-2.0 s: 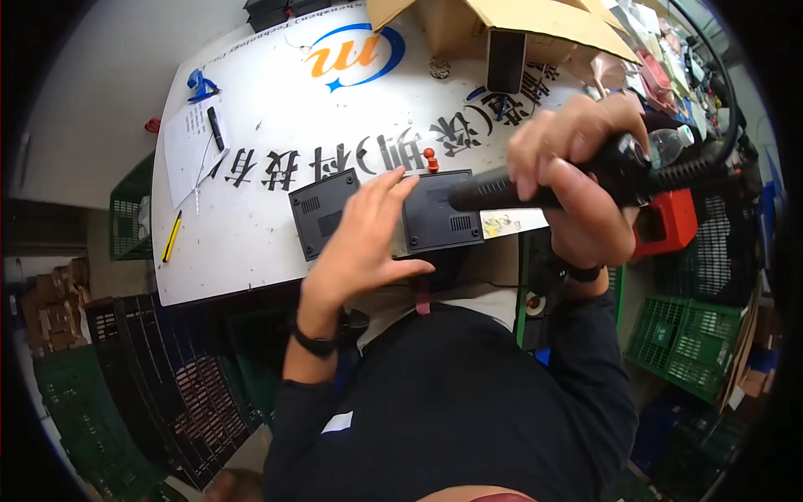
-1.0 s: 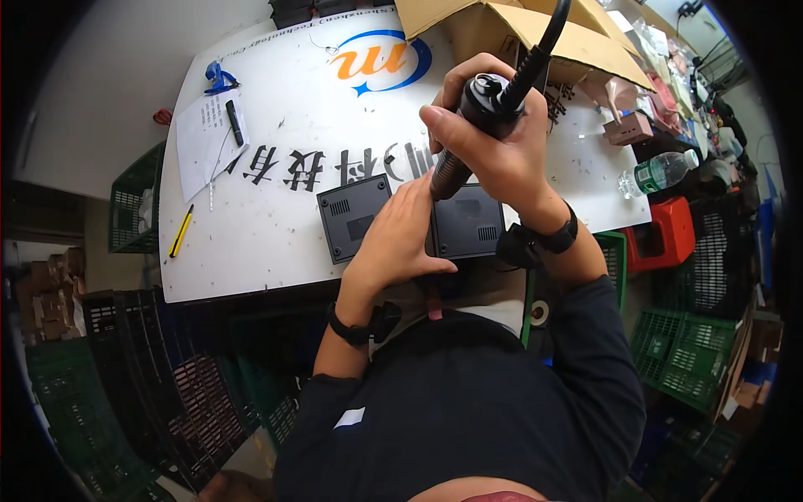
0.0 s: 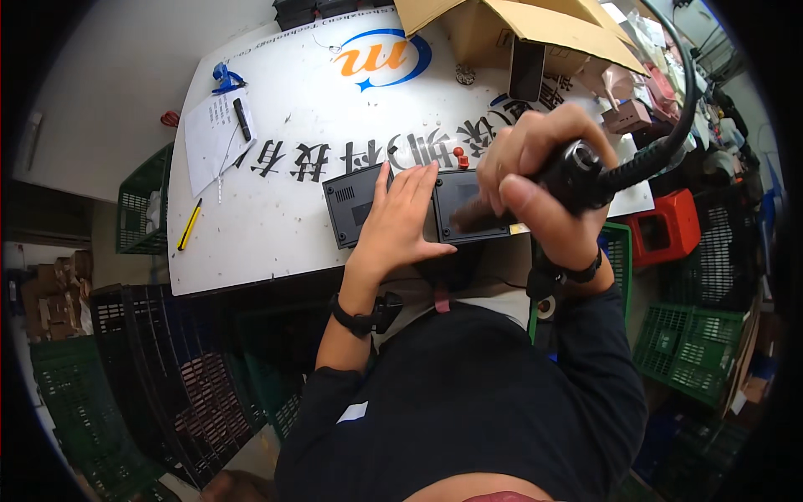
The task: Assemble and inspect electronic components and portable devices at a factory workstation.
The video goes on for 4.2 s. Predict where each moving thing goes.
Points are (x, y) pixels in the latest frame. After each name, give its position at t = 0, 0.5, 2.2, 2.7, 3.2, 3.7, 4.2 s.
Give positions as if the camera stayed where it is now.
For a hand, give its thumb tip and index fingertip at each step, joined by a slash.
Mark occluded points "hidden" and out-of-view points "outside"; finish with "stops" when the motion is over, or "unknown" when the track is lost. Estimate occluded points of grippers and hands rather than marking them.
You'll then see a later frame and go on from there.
black corded electric screwdriver: (542, 191) (525, 194) (492, 192) (480, 181) (445, 151) (416, 162) (414, 119)
black device housing with red arm: (472, 206) (464, 207) (449, 206) (444, 215) (457, 216) stops
plain black device housing: (356, 207) (356, 207) (356, 207) (356, 207) (373, 202) stops
black square cover plate: (472, 203) (458, 201) (435, 195) (428, 211) (422, 219) stops
black square cover plate: (356, 206) (356, 206) (356, 206) (356, 206) (376, 201) stops
left hand: (449, 246)/(436, 163) (451, 246)/(439, 166) (450, 248)/(441, 176) (450, 244)/(438, 171) (404, 234)/(384, 162) stops
right hand: (501, 179)/(523, 148) (478, 202)/(513, 169) (438, 215)/(450, 178) (445, 199)/(456, 164) (407, 148)/(412, 111) (371, 177)/(386, 154) (375, 100)/(380, 69)

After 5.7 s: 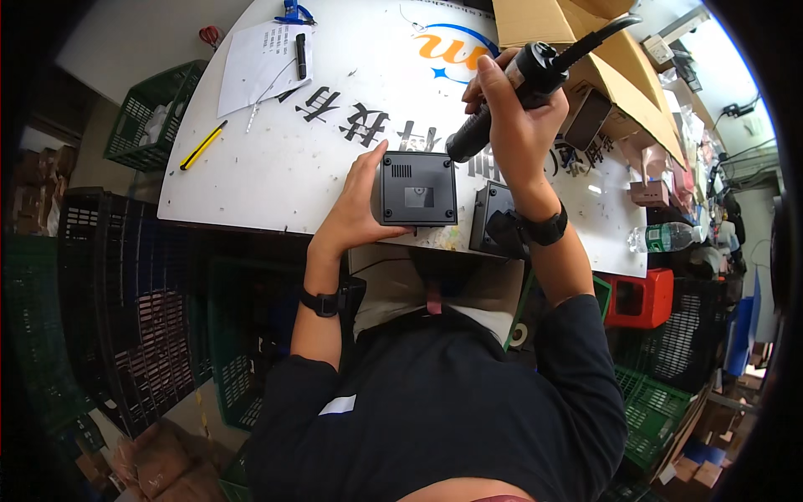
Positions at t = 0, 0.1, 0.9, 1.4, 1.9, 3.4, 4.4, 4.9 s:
black corded electric screwdriver: (506, 98) (512, 96) (440, 82) (423, 80) (431, 79) (457, 166) (453, 172) (434, 159)
right hand: (483, 61)/(488, 68) (488, 59)/(492, 65) (406, 57)/(418, 44) (380, 67)/(403, 68) (389, 60)/(398, 50) (447, 155)/(431, 112) (434, 164)/(426, 122) (378, 160)/(393, 130)

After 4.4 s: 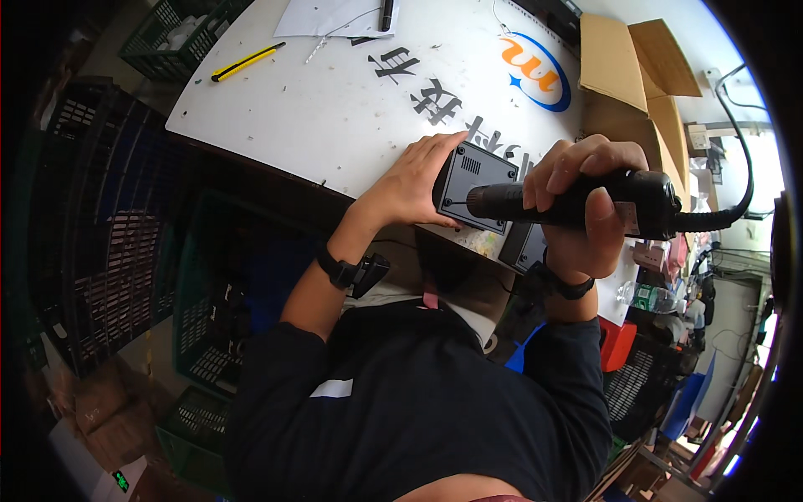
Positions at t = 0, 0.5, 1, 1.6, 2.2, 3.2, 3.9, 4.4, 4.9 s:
black corded electric screwdriver: (571, 202) (553, 182) (680, 255) (578, 190) (587, 217) stops
black device housing with red arm: (526, 245) (526, 245) (526, 245) (526, 245) (544, 256) (565, 252) (604, 234) stops
plain black device housing: (473, 188) (473, 189) (474, 187) (491, 194) (498, 194) (498, 194) (498, 194) (504, 230) (508, 237)
black square cover plate: (532, 246) (532, 246) (532, 246) (532, 246) (541, 249) (585, 153) (422, 131) (448, 136) (448, 136)
black square cover plate: (478, 187) (478, 187) (478, 187) (487, 192) (492, 188) (492, 188) (492, 188) (500, 226) (512, 232)
right hand: (598, 204)/(588, 158) (536, 168)/(540, 141) (727, 296)/(732, 234) (571, 192)/(582, 177) (516, 278)/(558, 230) (517, 270)/(560, 230) (516, 265)/(545, 244) (469, 240)/(517, 198) (467, 240)/(509, 196)

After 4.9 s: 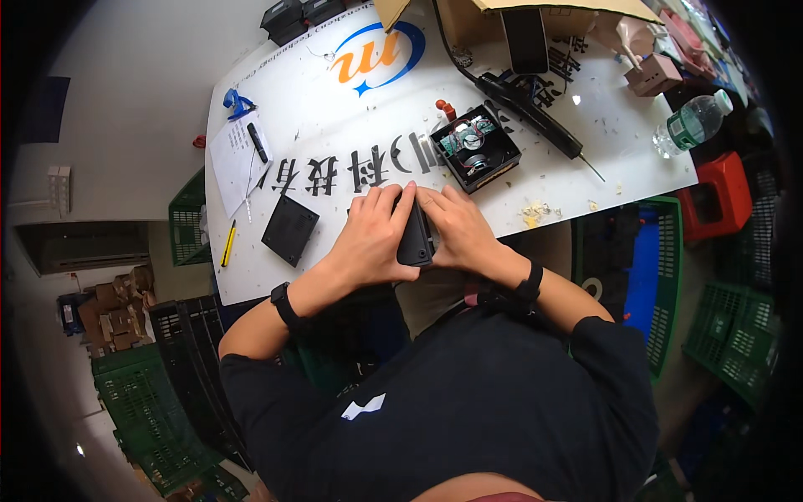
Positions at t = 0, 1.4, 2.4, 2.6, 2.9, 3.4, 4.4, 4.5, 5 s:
plain black device housing: (422, 231) (424, 253) (413, 252) (414, 250) (420, 252) (420, 258) (363, 243) (372, 244) (377, 236)
black square cover plate: (408, 231) (318, 213) stops
small round speaker with wires: hidden (459, 257) (492, 300) (488, 296) hidden hidden (630, 199) (630, 122) hidden
left hand: (409, 262)/(410, 180) (362, 228)/(431, 188) (393, 241)/(416, 193) (388, 242)/(411, 191) (398, 242)/(413, 195) (388, 238)/(417, 206) (314, 235)/(349, 213) (320, 235)/(353, 214) (337, 234)/(370, 214)
right hand: (423, 247)/(417, 187) (493, 279)/(483, 192) (483, 299)/(491, 291) (471, 309)/(486, 309) (455, 279)/(460, 268) (469, 287)/(450, 271) (621, 158)/(620, 151) (643, 61)/(636, 60) outside

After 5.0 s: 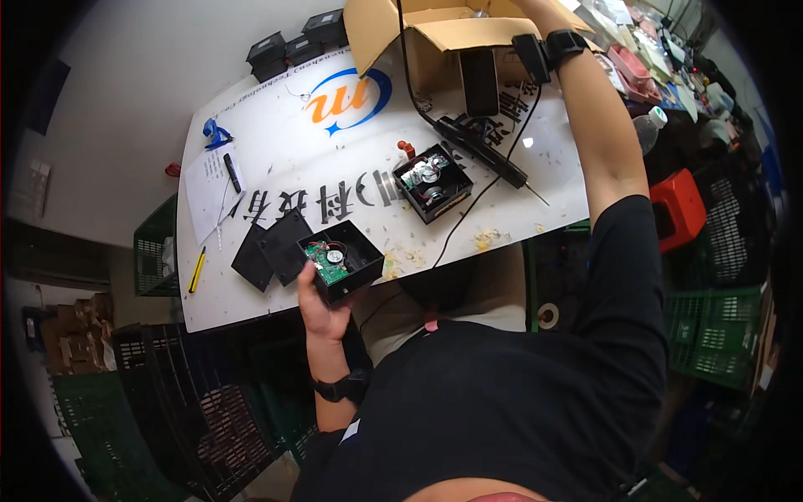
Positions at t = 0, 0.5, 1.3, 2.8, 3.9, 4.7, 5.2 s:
black device housing with red arm: (433, 182) (422, 180) (395, 279) (381, 272) (301, 324) (304, 336) (313, 316)
plain black device housing: (341, 262) (351, 245) (339, 250) stops
black square cover plate: (287, 245) (287, 245) (287, 245) (287, 245) (287, 245) (275, 235) (274, 227)
small round speaker with wires: (433, 196) (429, 231) (420, 296) hidden hidden hidden hidden
left hand: (304, 260)/(334, 244) (323, 250)/(333, 251) (392, 332)/(365, 225) (408, 318)/(347, 219) (257, 352)/(305, 277) (261, 371)/(292, 298) (266, 348)/(299, 280)
right hand: outside (415, 205)/(406, 152) (419, 329)/(392, 243) (422, 296)/(419, 279) outside (305, 259)/(257, 239) (301, 236)/(259, 207)

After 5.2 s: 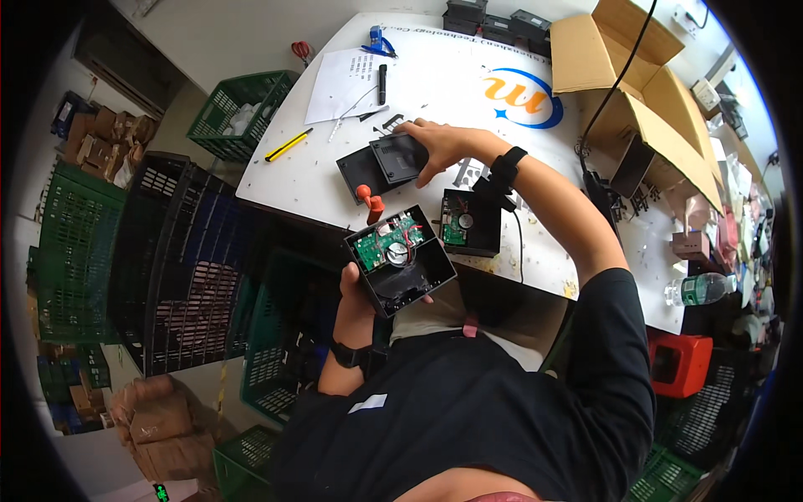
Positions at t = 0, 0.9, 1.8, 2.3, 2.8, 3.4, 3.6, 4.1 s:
black device housing with red arm: (400, 261) (494, 225) (495, 242) (488, 237) (490, 246) (502, 252) (531, 256) (529, 262)
black square cover plate: (401, 158) (561, 201) (611, 240) (619, 253) (608, 254) (602, 254) (603, 253) (578, 258)
left hand: (347, 264)/(404, 220) (474, 225)/(507, 198) (488, 320)/(488, 219) (478, 322)/(498, 249) (497, 330)/(488, 228) (517, 328)/(458, 193) (548, 334)/(502, 178) (544, 338)/(482, 173)
right hand: (422, 183)/(396, 132) (562, 215)/(547, 154) (589, 338)/(594, 174) (634, 323)/(596, 180) (624, 255)/(579, 199) (609, 253)/(572, 202) (609, 251)/(575, 199) (585, 265)/(559, 209)

